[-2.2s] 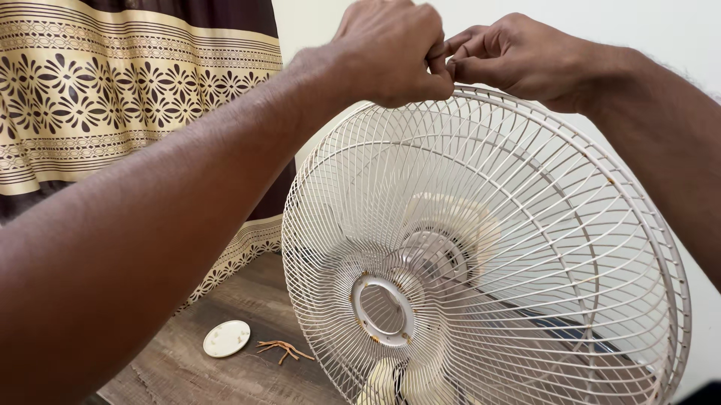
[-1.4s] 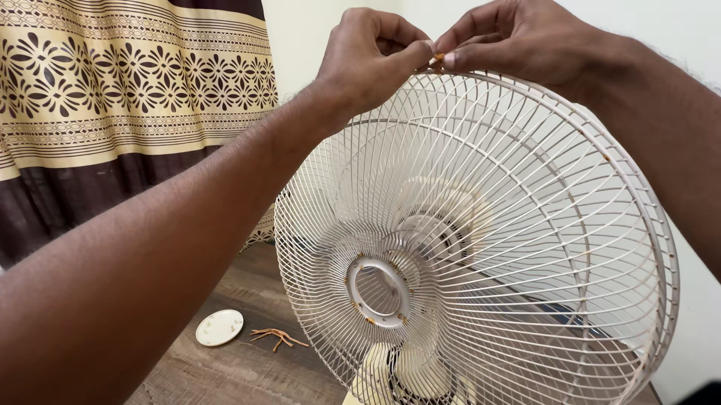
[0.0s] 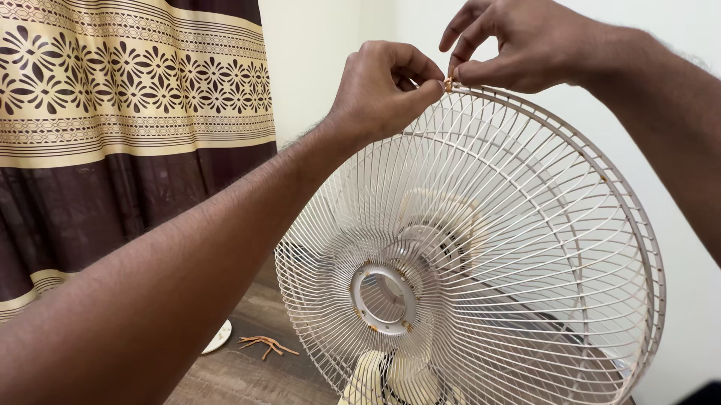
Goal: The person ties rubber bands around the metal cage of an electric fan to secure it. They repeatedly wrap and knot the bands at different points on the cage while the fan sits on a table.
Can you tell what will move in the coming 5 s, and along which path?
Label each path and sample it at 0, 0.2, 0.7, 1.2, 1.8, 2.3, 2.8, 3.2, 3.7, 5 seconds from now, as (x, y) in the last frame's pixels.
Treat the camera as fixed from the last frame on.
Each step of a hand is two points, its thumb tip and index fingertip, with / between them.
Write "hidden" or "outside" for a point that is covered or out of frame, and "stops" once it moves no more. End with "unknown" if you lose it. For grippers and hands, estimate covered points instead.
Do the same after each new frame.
orange band (twist tie): (448, 84) (446, 83) (445, 85) (445, 84) (450, 80) (446, 82) (457, 78) (454, 78) (456, 82) (458, 67)
left hand: (429, 87)/(430, 83) (427, 88)/(428, 83) (424, 89)/(427, 85) (425, 90)/(426, 86) (425, 88)/(427, 84) (436, 88)/(429, 80) (442, 88)/(440, 87) (444, 88)/(436, 89) (437, 85)/(439, 81) (434, 81)/(436, 78)
right hand: (453, 81)/(462, 78) (461, 84)/(463, 74) (465, 51)/(463, 41) (452, 91)/(452, 92) (449, 78)/(456, 81) (468, 79)/(478, 91) (480, 61)/(460, 92) (464, 77)/(464, 87) (475, 51)/(465, 85) (476, 18)/(463, 52)

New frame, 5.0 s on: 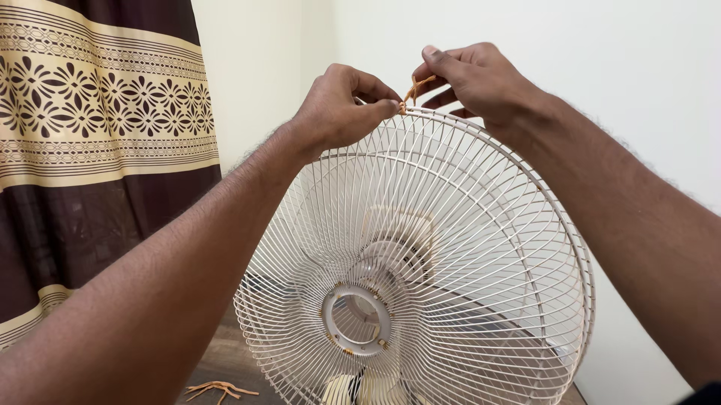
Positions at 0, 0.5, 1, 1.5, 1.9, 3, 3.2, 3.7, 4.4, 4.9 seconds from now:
orange band (twist tie): (410, 96) (408, 107) (404, 104) (418, 103) (401, 103) (391, 95) (390, 94) (396, 106) stops
left hand: (389, 108)/(391, 104) (388, 114)/(387, 110) (388, 114)/(383, 108) (407, 103)/(393, 105) (384, 84)/(376, 95) (377, 73)/(367, 90) (379, 73)/(370, 88) (396, 106)/(391, 105) (386, 93)/(378, 104) (386, 99)/(382, 102)
right hand: (424, 55)/(414, 83) (426, 102)/(428, 129) (420, 100)/(416, 113) (431, 78)/(421, 69) (418, 93)/(416, 106) (425, 107)/(419, 108) (423, 107)/(410, 108) (432, 112)/(410, 87) (409, 114)/(415, 117) (405, 93)/(407, 106)

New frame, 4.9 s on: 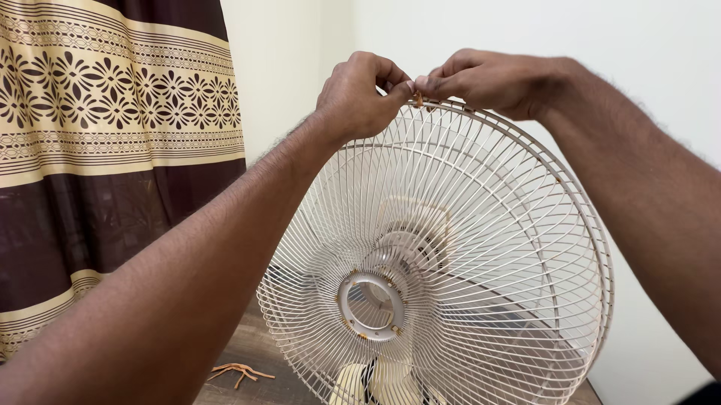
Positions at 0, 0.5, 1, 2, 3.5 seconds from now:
left hand: (407, 89)/(403, 92) (405, 90)/(400, 94) (410, 76)/(405, 78) (413, 99)/(407, 100) (408, 92)/(388, 116)
right hand: (427, 83)/(428, 97) (435, 92)/(434, 97) (433, 92)/(434, 83) (444, 98)/(449, 93) (408, 93)/(414, 83)

